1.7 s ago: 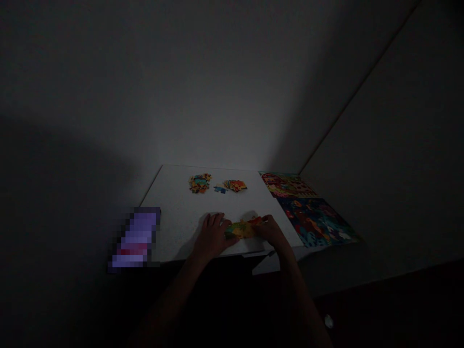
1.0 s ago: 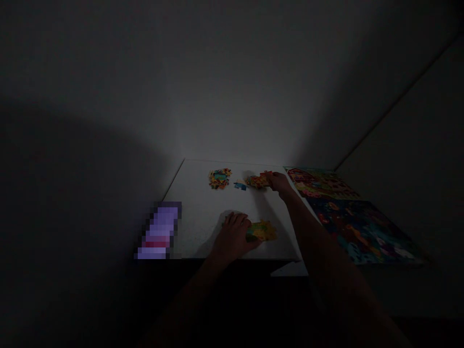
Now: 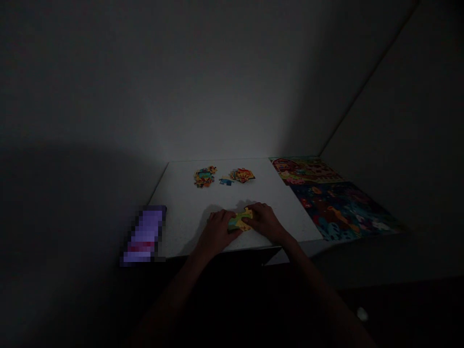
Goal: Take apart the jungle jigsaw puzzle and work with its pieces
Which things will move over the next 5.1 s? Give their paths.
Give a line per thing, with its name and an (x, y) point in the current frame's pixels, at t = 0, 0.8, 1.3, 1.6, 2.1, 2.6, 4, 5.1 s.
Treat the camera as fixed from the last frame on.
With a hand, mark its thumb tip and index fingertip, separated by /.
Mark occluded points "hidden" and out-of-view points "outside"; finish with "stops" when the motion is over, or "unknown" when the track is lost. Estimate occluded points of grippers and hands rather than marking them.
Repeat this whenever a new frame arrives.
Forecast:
yellow puzzle piece: (248, 216) (250, 215) (250, 215) (250, 213) (249, 167) (239, 172) (243, 172) hidden
yellow-green puzzle piece: (239, 221) (220, 191) (203, 174) (202, 175) (202, 175) (202, 175) hidden hidden
teal-green puzzle piece: (231, 224) (218, 219) (218, 219) (220, 219) (217, 218) (218, 220) (208, 177) hidden
green and multicolored pile of puzzle pieces: (205, 177) (205, 177) (205, 177) (205, 177) (205, 177) (205, 177) (209, 181) (222, 214)
orange and multicolored pile of puzzle pieces: (242, 176) (242, 176) (242, 176) (242, 176) (242, 176) (242, 176) (242, 176) (219, 180)
left hand: (237, 230)/(236, 219) (217, 187)/(216, 186) (203, 176)/(204, 175) (214, 207)/(215, 201) (225, 224)/(219, 217) (226, 232)/(219, 217) (213, 180)/(205, 173) (228, 225)/(231, 212)
right hand: (243, 220)/(244, 210) (248, 215)/(245, 208) (249, 214)/(246, 209) (250, 212)/(248, 205) (245, 166)/(250, 162) (241, 170)/(243, 169) (219, 191)/(219, 179) (219, 182)/(221, 174)

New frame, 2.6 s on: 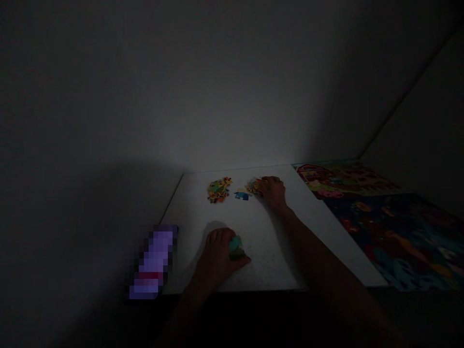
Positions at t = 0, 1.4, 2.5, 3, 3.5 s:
teal-green puzzle piece: (235, 246) (223, 192) hidden hidden hidden
blue puzzle piece: (242, 195) (236, 204) hidden hidden hidden
green and multicolored pile of puzzle pieces: (218, 190) (224, 194) (240, 236) (231, 232) (224, 221)
orange and multicolored pile of puzzle pieces: (255, 188) (255, 188) (235, 193) (251, 201) (265, 218)
left hand: (245, 260)/(236, 240) (228, 193)/(219, 185) (247, 252)/(251, 235) (243, 246)/(243, 228) (230, 214)/(222, 202)
right hand: (260, 181)/(262, 179) (235, 206)/(235, 192) (235, 195)/(237, 185) (256, 212)/(257, 198) (265, 232)/(263, 215)

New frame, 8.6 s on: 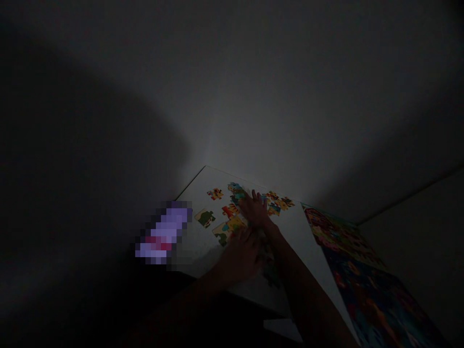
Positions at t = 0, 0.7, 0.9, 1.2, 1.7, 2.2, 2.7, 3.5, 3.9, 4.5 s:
teal, green and orange puzzle piece: (272, 276) (272, 276) (272, 276) (272, 276) (272, 270) (280, 254) hidden hidden hidden hidden
red and orange edge puzzle piece: hidden hidden hidden hidden hidden (268, 258) (268, 258) (268, 258) (268, 258) (252, 233)
left hand: (265, 256)/(262, 240) (255, 241)/(253, 232) (253, 238)/(250, 228) (255, 225)/(250, 211) (291, 221)/(284, 210) (252, 221)/(252, 212) (255, 250)/(258, 236) (266, 257)/(265, 240) (264, 254)/(263, 236) (247, 221)/(246, 210)
right hand: (238, 204)/(244, 193) (274, 218)/(275, 210) (280, 233)/(283, 222) (284, 250)/(290, 238) (272, 262)/(286, 245) (281, 245)/(294, 238) (270, 213)/(280, 209) (247, 192)/(249, 187) (270, 213)/(270, 205) (286, 208)/(288, 202)

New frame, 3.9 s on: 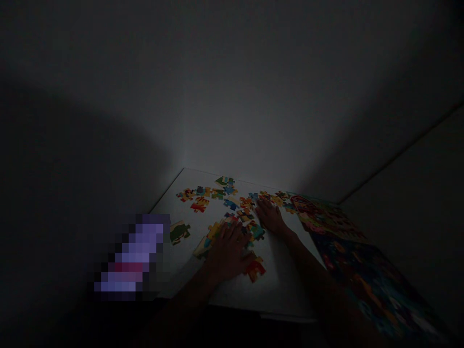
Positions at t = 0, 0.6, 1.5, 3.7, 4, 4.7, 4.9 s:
red and orange edge puzzle piece: (254, 269) (239, 236) (229, 233) hidden hidden hidden hidden
left hand: (254, 255)/(251, 235) (233, 222)/(232, 210) (215, 239)/(204, 222) (225, 235)/(226, 219) (212, 243)/(206, 226) (241, 237)/(240, 224) (247, 248)/(246, 233)
right hand: (257, 209)/(257, 201) (272, 201)/(273, 194) (267, 250)/(281, 231) (219, 227)/(219, 212) unknown

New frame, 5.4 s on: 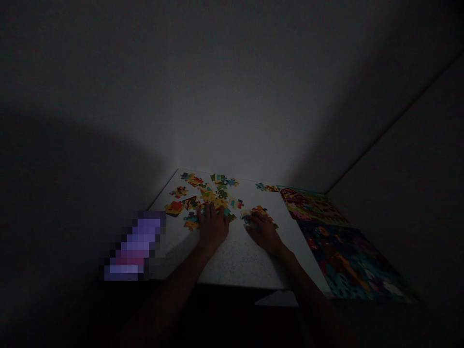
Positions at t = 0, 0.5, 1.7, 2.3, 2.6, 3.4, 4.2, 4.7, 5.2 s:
cream and blue puzzle piece: hidden hidden hidden hidden hidden (249, 241) (248, 241) (230, 247) hidden
left hand: (226, 217)/(222, 206) (243, 213)/(246, 207) (232, 243)/(234, 230) (217, 225)/(222, 215) (226, 217)/(230, 207) (204, 180)/(192, 176) (224, 188)/(218, 183) (246, 199)/(240, 193) (251, 210)/(252, 207)

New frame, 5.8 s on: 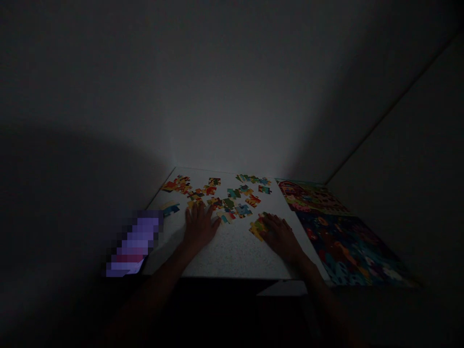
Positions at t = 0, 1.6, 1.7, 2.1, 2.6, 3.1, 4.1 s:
left hand: (219, 219)/(212, 206) (225, 215)/(224, 205) (222, 215)/(224, 206) (213, 209)/(210, 201) (242, 230)/(246, 221) (215, 217)/(212, 203) (240, 204)/(240, 199)

